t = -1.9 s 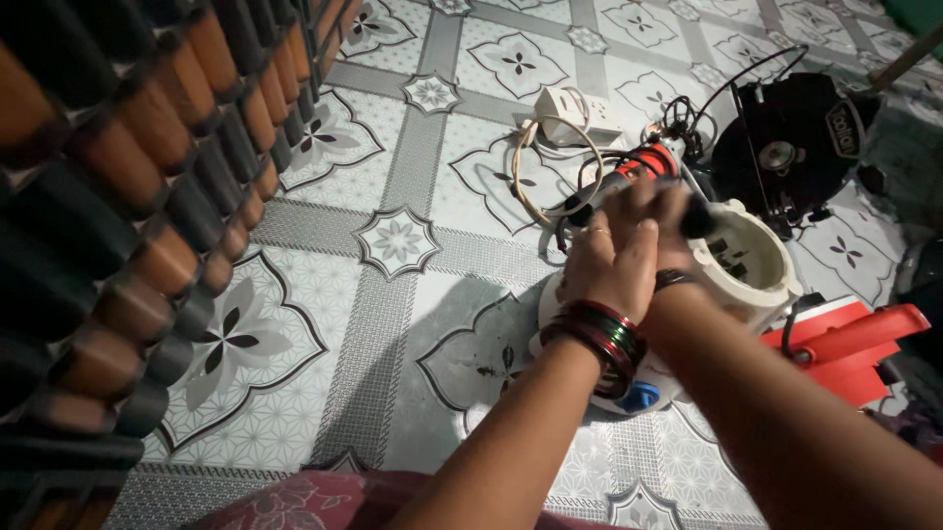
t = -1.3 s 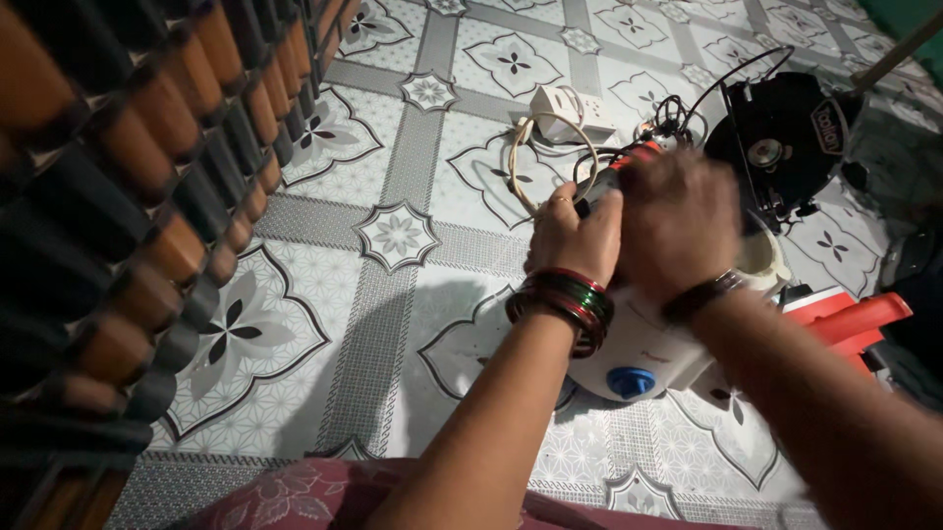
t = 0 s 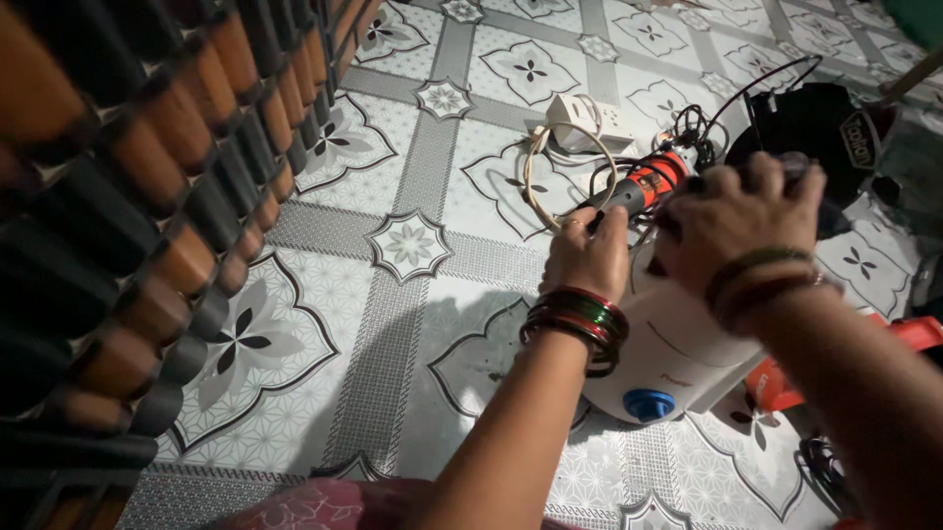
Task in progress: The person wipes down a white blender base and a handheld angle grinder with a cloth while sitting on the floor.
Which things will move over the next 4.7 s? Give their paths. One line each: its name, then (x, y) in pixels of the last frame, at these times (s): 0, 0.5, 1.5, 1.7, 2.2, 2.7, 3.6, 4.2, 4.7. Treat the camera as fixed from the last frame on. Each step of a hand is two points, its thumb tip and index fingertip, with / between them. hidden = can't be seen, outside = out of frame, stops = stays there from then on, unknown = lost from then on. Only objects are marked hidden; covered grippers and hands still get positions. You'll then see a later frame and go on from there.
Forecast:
dark blue patterned cloth: (788, 184) (765, 206) (719, 251) (682, 315) (722, 326) (764, 339) (713, 305) (704, 377) (764, 265)
white blender base with blue knob: (690, 331) (698, 301) (695, 333) (715, 320) (747, 329) (727, 325) (678, 300) (708, 312) (674, 319)
left hand: (621, 210)/(586, 214) (605, 209)/(579, 213) (659, 228)/(635, 226) (688, 245)/(638, 218) (779, 331)/(752, 253) (857, 315)/(807, 234) (767, 261)/(751, 192) (782, 274)/(756, 213) (786, 241)/(752, 210)
right hand: (657, 242)/(667, 210) (594, 265)/(594, 238) (652, 298)/(648, 276) (601, 376)/(592, 344) (627, 402)/(620, 366) (673, 370)/(660, 352) (668, 360)/(676, 350) (664, 414)/(681, 392) (699, 310)/(745, 292)

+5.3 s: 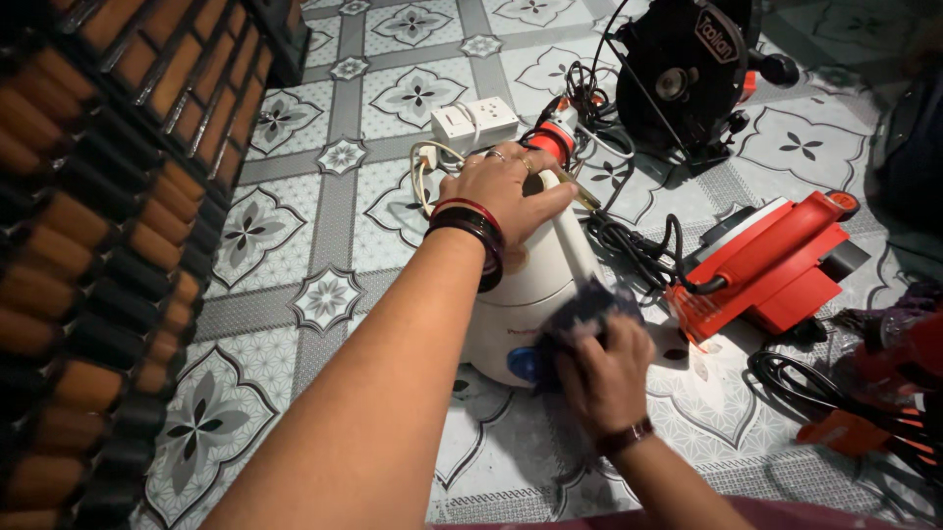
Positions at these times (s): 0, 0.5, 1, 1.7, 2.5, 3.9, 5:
dark blue patterned cloth: (586, 321) (583, 321) (558, 231) (565, 299) (558, 276) (587, 327) (542, 315)
white blender base with blue knob: (528, 287) (530, 286) (515, 306) (525, 286) (521, 291) (532, 288) (548, 276)
right hand: (561, 358)/(573, 335) (556, 354)/(573, 334) (520, 283)/(542, 259) (540, 323)/(561, 303) (536, 312)/(556, 283) (558, 358)/(584, 334) (495, 386)/(485, 365)

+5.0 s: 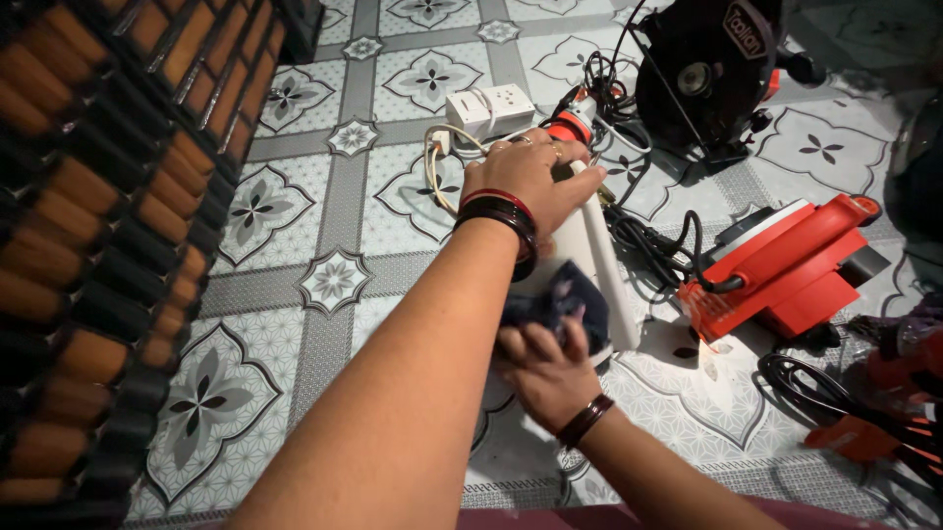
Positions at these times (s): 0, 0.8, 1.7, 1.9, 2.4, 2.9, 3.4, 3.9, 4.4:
dark blue patterned cloth: (557, 305) (544, 320) (566, 285) (614, 257) (604, 332) (574, 371) (575, 356) (556, 357) (568, 379)
white blender base with blue knob: (567, 265) (568, 274) (558, 262) (551, 279) (555, 279) (556, 276) (558, 271) (558, 274) (558, 279)
right hand: (506, 374)/(496, 353) (479, 377)/(457, 345) (558, 326)/(537, 313) (629, 278)/(631, 224) (576, 378)/(616, 322) (544, 393)/(613, 346) (587, 383)/(594, 341) (569, 379)/(563, 344) (565, 404)/(562, 383)

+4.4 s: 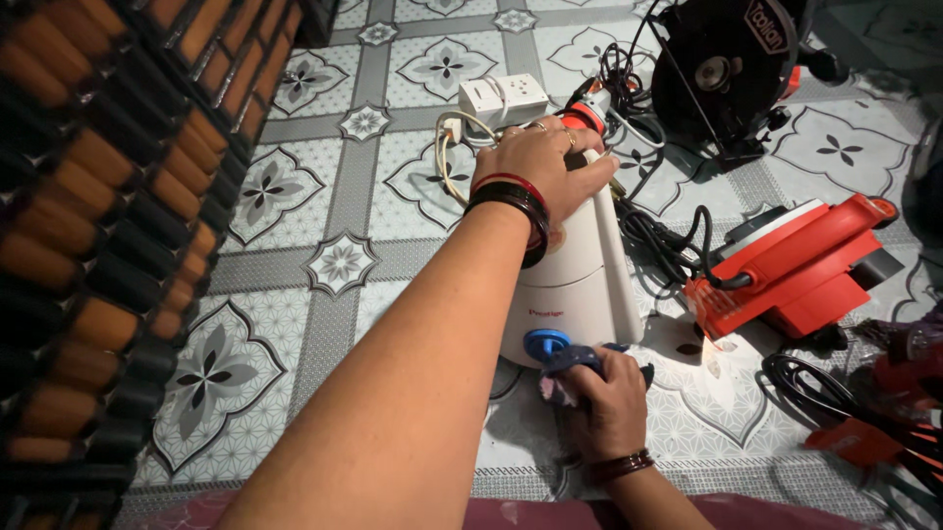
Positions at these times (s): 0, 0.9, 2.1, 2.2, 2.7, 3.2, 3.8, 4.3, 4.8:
dark blue patterned cloth: (575, 370) (559, 356) (541, 347) (540, 358) (582, 353) (599, 294) (634, 327) (657, 313) (620, 252)
right hand: (570, 394)/(568, 374) (545, 377)/(534, 354) (543, 349)/(540, 323) (540, 364)/(526, 338) (557, 392)/(535, 373) (584, 363)/(600, 327) (633, 360)/(638, 323) (630, 338)/(650, 304) (579, 321)/(596, 264)

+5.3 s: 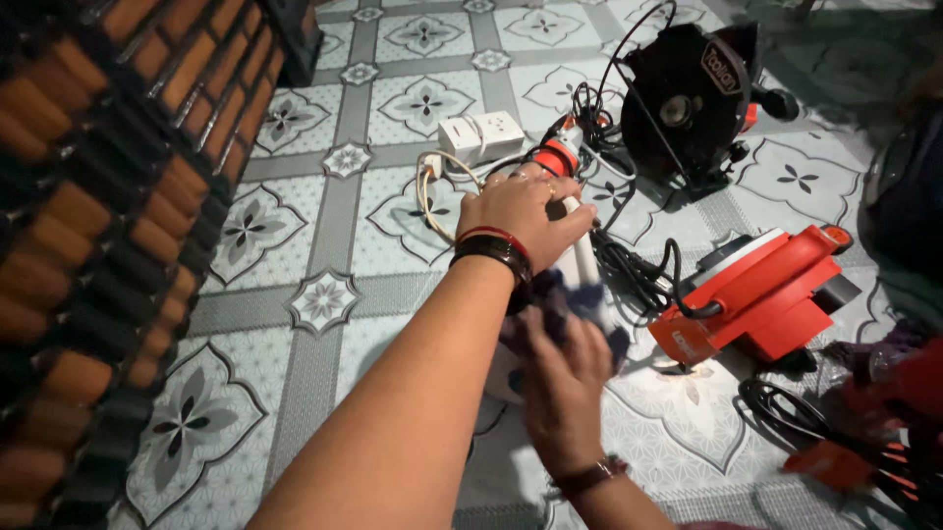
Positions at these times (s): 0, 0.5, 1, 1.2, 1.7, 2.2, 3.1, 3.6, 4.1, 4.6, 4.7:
dark blue patterned cloth: (567, 309) (548, 343) (534, 368) (524, 384) (641, 342) (612, 305) (618, 314) (594, 210) (596, 206) (597, 202) (588, 192)
white blender base with blue knob: (542, 294) (567, 320) (567, 315) (568, 320) (566, 313) stops
left hand: (591, 217)/(570, 193) (608, 230)/(591, 202) (608, 232)/(591, 202) (608, 230)/(591, 201) (610, 229)/(593, 200) (616, 231)/(595, 202) (619, 228)/(566, 190) (598, 216)/(563, 193) (595, 215)/(563, 193) (596, 213)/(561, 184) (599, 214)/(560, 179)
right hand: (537, 372)/(534, 327) (472, 435)/(466, 419) (461, 407)/(447, 375) (481, 435)/(458, 407) (605, 403)/(585, 394) (610, 328)/(619, 292) (624, 317)/(609, 319) (613, 222)/(599, 210) (594, 281)/(585, 288) (608, 228)/(593, 211) (603, 204)/(582, 208)

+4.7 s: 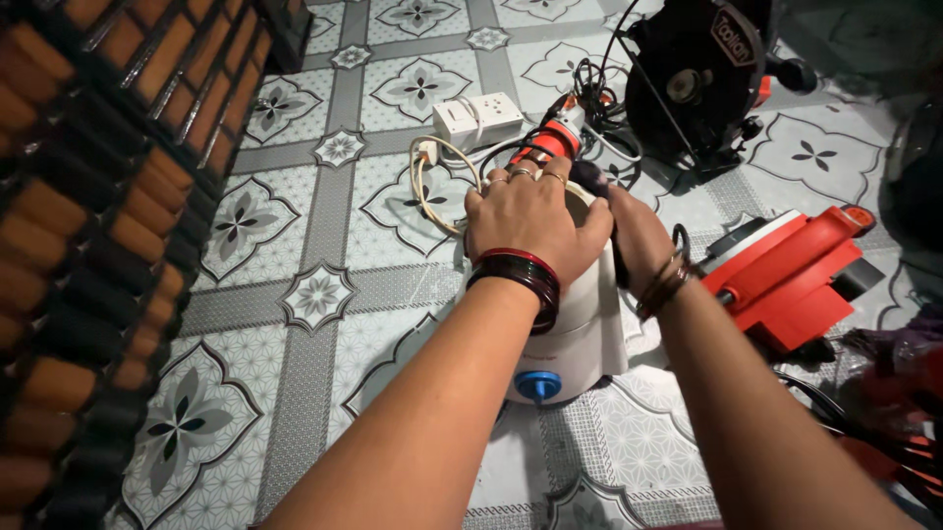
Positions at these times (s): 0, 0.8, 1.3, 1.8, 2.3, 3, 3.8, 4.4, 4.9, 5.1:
dark blue patterned cloth: (589, 180) (602, 188) (610, 194) (618, 240) (626, 283) (494, 207) (544, 181) (565, 223) (571, 174) (521, 164)
white blender base with blue knob: (567, 309) (569, 312) (565, 318) (570, 313) (569, 336) (553, 322) (539, 321) (568, 320) (532, 310) (515, 302)
left hand: (600, 205)/(558, 167) (609, 210)/(561, 181) (594, 202)/(560, 174) (593, 205)/(561, 178) (593, 200)/(560, 165) (491, 229)/(484, 214) (478, 198)/(485, 179) (552, 263)/(530, 175) (552, 165)/(530, 174) (505, 167)/(509, 204)
right hand: (605, 193)/(584, 197) (605, 280)/(594, 290) (625, 228)/(623, 210) (600, 254)/(594, 270) (655, 242)/(634, 239) (495, 183)/(509, 189) (548, 164)/(561, 128) (586, 213)/(586, 203) (589, 204)/(594, 198) (571, 197)/(578, 196)

